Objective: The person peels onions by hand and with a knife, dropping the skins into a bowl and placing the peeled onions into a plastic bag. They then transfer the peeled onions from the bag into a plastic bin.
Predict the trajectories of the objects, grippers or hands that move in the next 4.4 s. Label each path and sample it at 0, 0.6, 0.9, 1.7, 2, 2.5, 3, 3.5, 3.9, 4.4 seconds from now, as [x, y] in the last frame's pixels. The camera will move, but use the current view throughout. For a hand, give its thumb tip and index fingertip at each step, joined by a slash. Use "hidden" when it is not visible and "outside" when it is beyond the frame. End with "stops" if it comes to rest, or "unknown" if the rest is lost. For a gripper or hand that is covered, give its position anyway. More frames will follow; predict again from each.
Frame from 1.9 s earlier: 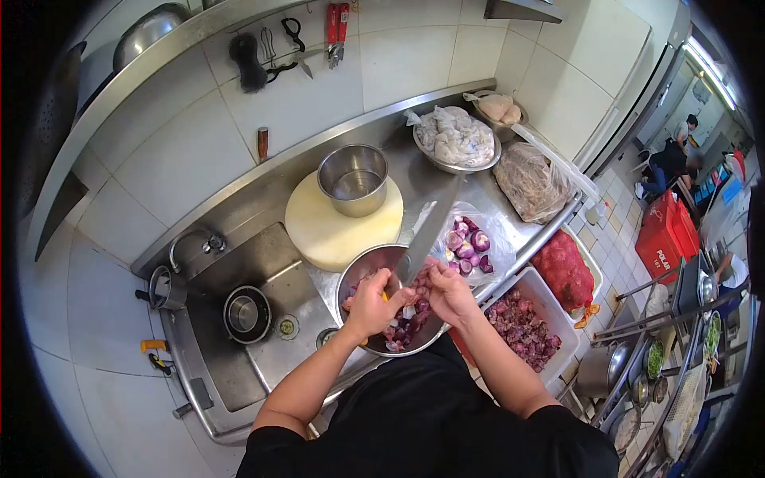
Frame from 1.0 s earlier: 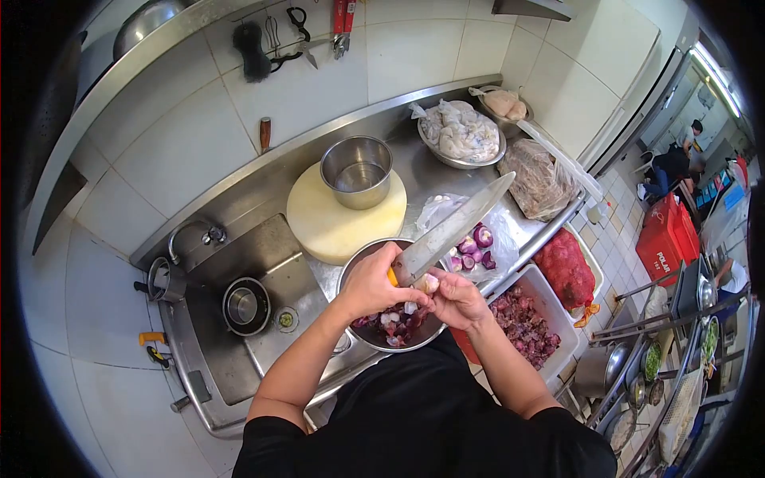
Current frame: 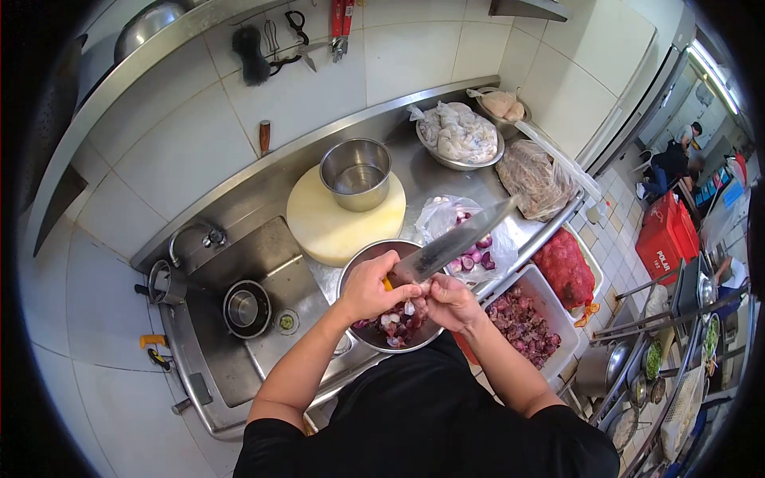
large knife with yellow handle: [428, 259] [392, 244] [408, 249] [403, 240] [415, 257] [414, 246] [415, 245] [403, 258] [383, 267] [369, 260]
small pale red onion: [427, 288] [436, 261] [429, 276] [414, 281] [423, 279] [414, 285] [413, 281] [425, 268] [475, 242] hidden
left hand: [421, 294]/[397, 276] [400, 282]/[370, 273] [420, 295]/[391, 272] [409, 277]/[384, 269] [411, 289]/[392, 278] [416, 296]/[393, 263] [414, 285]/[388, 263] [406, 300]/[388, 284] [392, 295]/[366, 289] [379, 284]/[360, 284]
right hand: [438, 285]/[418, 276] [453, 259]/[436, 255] [439, 280]/[430, 262] [420, 286]/[416, 272] [423, 274]/[418, 261] [423, 293]/[416, 276] [423, 285]/[411, 271] [433, 262]/[423, 254] [472, 238]/[475, 236] [516, 331]/[524, 335]

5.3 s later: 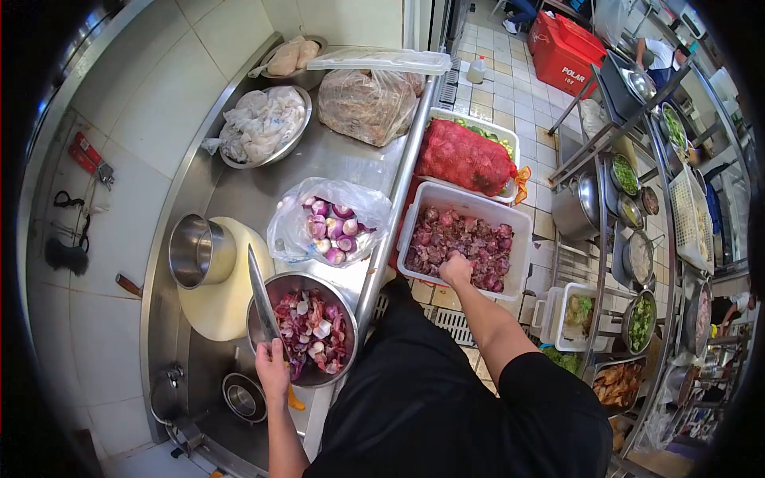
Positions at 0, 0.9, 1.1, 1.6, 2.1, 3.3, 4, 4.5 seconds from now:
large knife with yellow handle: [268, 323] [308, 317] [284, 315] [261, 330] [236, 327] [222, 322] [237, 320] [225, 319]
large purple-red onion: hidden hidden [440, 217] [311, 264] [262, 346] [251, 329] [265, 338] [267, 325]
left hand: [276, 338]/[279, 352] [319, 332]/[312, 341] [296, 329]/[295, 337] [289, 351]/[267, 335] [270, 356]/[242, 345] [244, 343]/[239, 348] [263, 340]/[256, 344] [247, 322]/[255, 337]
right hand: [448, 264]/[454, 256] [433, 222]/[433, 216] [442, 222]/[443, 206] [325, 259]/[299, 243] [271, 368]/[252, 331] [269, 344]/[239, 312] [277, 357]/[256, 329] [261, 318]/[255, 314]

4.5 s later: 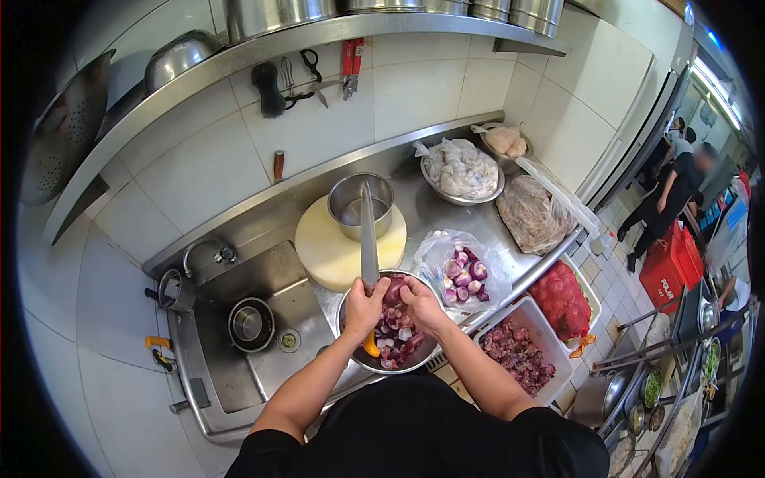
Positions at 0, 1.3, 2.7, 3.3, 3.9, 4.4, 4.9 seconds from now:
large knife with yellow handle: [369, 263] [411, 262] [382, 265] [383, 270] [415, 269] [418, 268] [409, 268]
large purple-red onion: [396, 294] [415, 292] [399, 285] [430, 278] [418, 297] [421, 296] [412, 295]
left hand: [389, 280]/[374, 293] [423, 308]/[387, 271] [382, 274]/[393, 285] [400, 297]/[368, 289] [407, 308]/[392, 275] [409, 305]/[392, 275] [408, 293]/[386, 284]
right hand: [400, 286]/[392, 281] [424, 272]/[403, 282] [407, 280]/[395, 277] [444, 272]/[430, 270] [425, 283]/[409, 278] [431, 280]/[412, 276] [419, 280]/[406, 277]

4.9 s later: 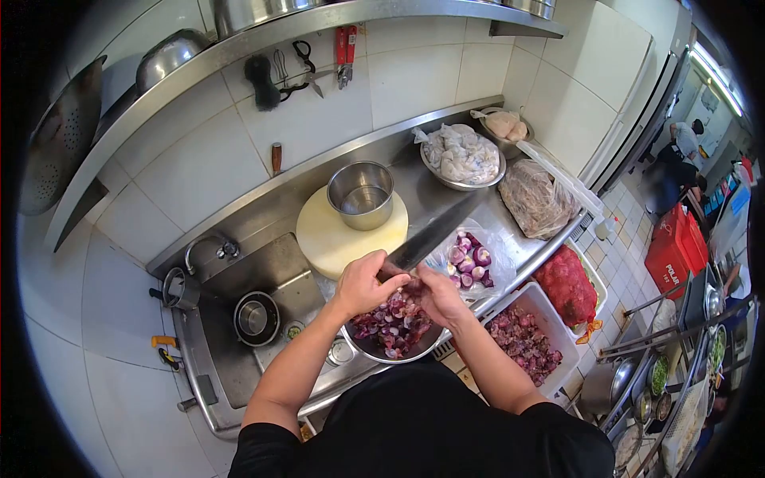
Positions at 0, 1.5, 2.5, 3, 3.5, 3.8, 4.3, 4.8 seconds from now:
large knife with yellow handle: [409, 255] [397, 266] [409, 259] [413, 258] [395, 253] [378, 256] [403, 253] [405, 257]
large purple-red onion: [414, 282] [425, 264] [419, 285] [418, 289] [410, 284] [426, 269] [419, 281] [413, 289]
left hand: [409, 281]/[387, 272] [403, 295]/[388, 293] [415, 300]/[389, 276] [413, 290]/[388, 276] [398, 281]/[380, 278] [388, 287]/[378, 283] [412, 298]/[386, 274] [410, 302]/[385, 277]
right hand: [420, 267]/[407, 264] [434, 255]/[422, 256] [426, 266]/[403, 282] [424, 268]/[405, 281] [422, 271]/[406, 272] [439, 261]/[422, 260] [440, 275]/[411, 267] [430, 280]/[402, 269]

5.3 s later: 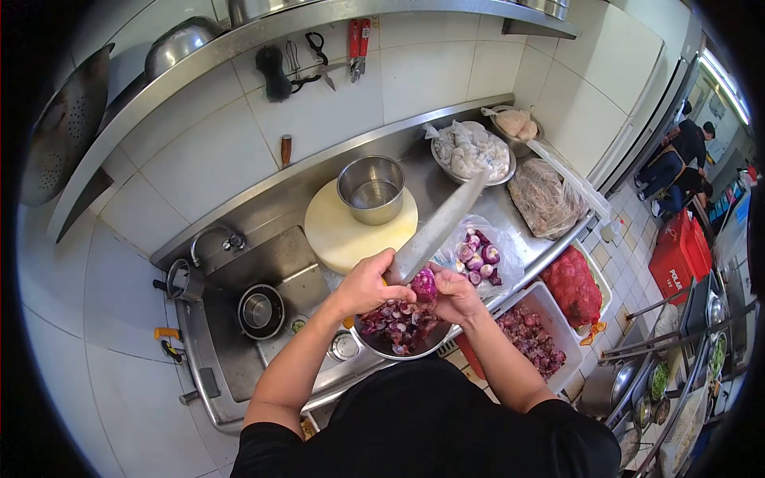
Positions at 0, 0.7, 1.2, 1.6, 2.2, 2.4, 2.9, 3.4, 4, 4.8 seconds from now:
large knife with yellow handle: [415, 253] [422, 257] [390, 253] [418, 249] [396, 243] [392, 240] [379, 236] [410, 256] [427, 253] [393, 255]
large purple-red onion: [424, 283] [423, 290] [435, 264] [421, 285] [426, 265] [427, 267] [437, 278] [437, 281] [436, 280] [444, 265]
left hand: [419, 298]/[395, 272] [416, 298]/[392, 272] [404, 294]/[375, 277] [421, 290]/[385, 267] [414, 265]/[396, 270] [405, 260]/[384, 266] [390, 249]/[365, 254] [426, 290]/[402, 275] [434, 291]/[412, 272] [403, 286]/[383, 272]
right hand: [441, 276]/[413, 263] [429, 279]/[413, 268] [446, 258]/[434, 256] [426, 266]/[417, 271] [431, 260]/[443, 259] [442, 255]/[441, 253] [450, 264]/[429, 264] [446, 259]/[424, 267] [445, 260]/[425, 254] [461, 251]/[439, 255]

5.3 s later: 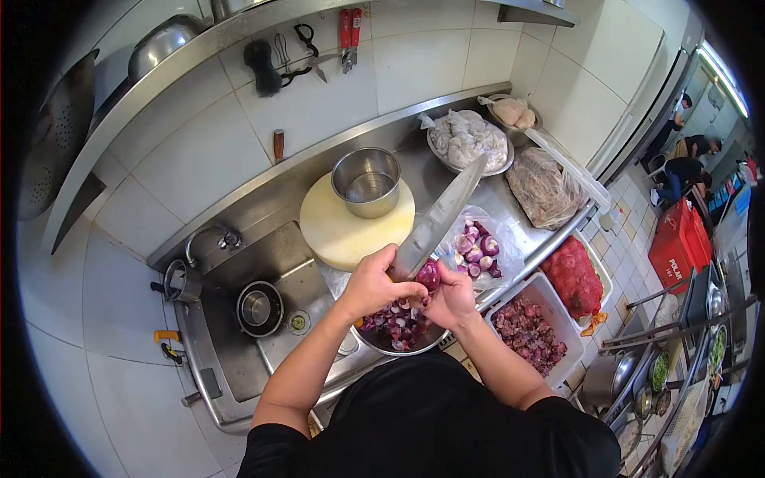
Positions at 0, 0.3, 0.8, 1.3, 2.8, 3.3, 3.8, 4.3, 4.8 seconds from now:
large knife with yellow handle: [417, 246] [416, 247] [420, 249] [387, 241] [361, 282] [349, 283] [364, 285] [361, 291] [367, 300]
large purple-red onion: [428, 275] [427, 272] [434, 269] [439, 264] hidden hidden hidden hidden hidden
red onion with brownish skin: hidden hidden hidden hidden hidden hidden hidden [530, 312] [493, 300]
left hand: [427, 292]/[399, 269] [423, 283]/[408, 262] [419, 282]/[416, 272] [399, 262]/[369, 269] [366, 293]/[360, 302] [355, 295]/[348, 302] [367, 298]/[362, 314] [362, 304]/[360, 316] [382, 328]/[367, 313]
right hand: [441, 257]/[415, 255] [441, 255]/[417, 251] [440, 249]/[430, 245] [455, 249]/[433, 247] [541, 341]/[551, 338] [544, 331]/[546, 324] [527, 322]/[533, 314] [539, 317]/[532, 313] [506, 310]/[490, 287]

